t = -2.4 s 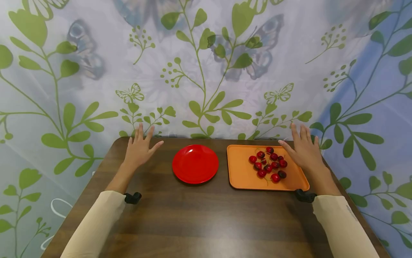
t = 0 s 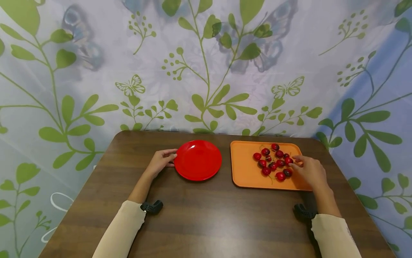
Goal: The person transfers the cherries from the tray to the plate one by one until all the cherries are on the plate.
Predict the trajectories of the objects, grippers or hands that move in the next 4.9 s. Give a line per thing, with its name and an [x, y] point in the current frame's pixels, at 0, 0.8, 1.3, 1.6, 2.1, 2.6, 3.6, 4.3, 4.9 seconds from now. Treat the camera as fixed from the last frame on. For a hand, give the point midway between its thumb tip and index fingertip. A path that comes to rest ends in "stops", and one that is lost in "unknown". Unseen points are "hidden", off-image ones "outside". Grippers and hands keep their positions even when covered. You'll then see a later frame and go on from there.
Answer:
right hand: [296, 163] [295, 163] [294, 163] [294, 164] [294, 165] [295, 165] [296, 163] [299, 157] [291, 155]

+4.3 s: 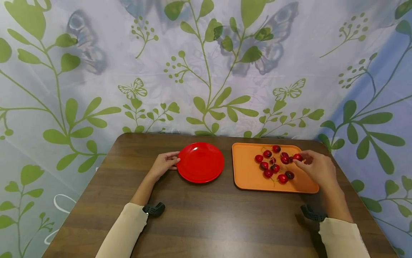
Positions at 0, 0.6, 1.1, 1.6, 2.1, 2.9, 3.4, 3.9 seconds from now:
pair of dark red cherries: [291, 158] [284, 156] [267, 160] [251, 165] [234, 163] [215, 166] [208, 168] [203, 169]
right hand: [301, 159] [293, 157] [275, 160] [259, 164] [241, 162] [221, 165] [212, 166] [208, 168]

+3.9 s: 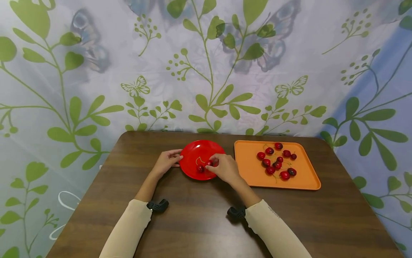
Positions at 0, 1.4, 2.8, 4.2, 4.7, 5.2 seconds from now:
right hand: [211, 165] [207, 170] [243, 155] [279, 152] [279, 156] [278, 157]

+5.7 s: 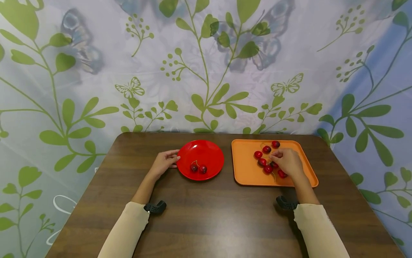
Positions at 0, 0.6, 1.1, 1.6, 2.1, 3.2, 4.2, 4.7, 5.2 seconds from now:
pair of bright red cherries: [260, 158] [261, 156] [257, 154] [246, 157] [235, 158] [212, 160] stops
right hand: [275, 157] [275, 154] [270, 153] [259, 156] [246, 158] [222, 159] [222, 163] [224, 162] [236, 160]

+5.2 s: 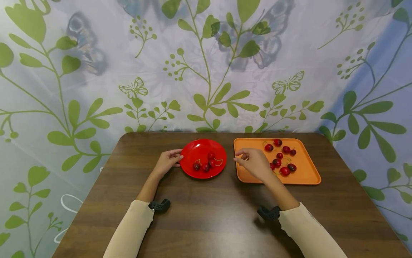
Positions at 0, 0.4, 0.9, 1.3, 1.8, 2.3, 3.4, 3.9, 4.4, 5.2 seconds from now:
single red cherry: [272, 166] [272, 166] [272, 166] [272, 166] [272, 166] [272, 166] [268, 163] [264, 162] [259, 160] [237, 151]
right hand: [238, 158] [251, 160] [265, 165] [274, 164] [280, 169] [280, 173] [281, 171] [277, 170] [271, 168] [248, 157]

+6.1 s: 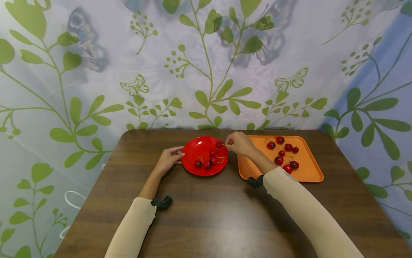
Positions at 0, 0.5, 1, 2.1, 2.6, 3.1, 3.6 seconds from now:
right hand: [230, 147] [227, 146] [224, 147] [230, 145] [245, 148] [270, 152] [286, 159]

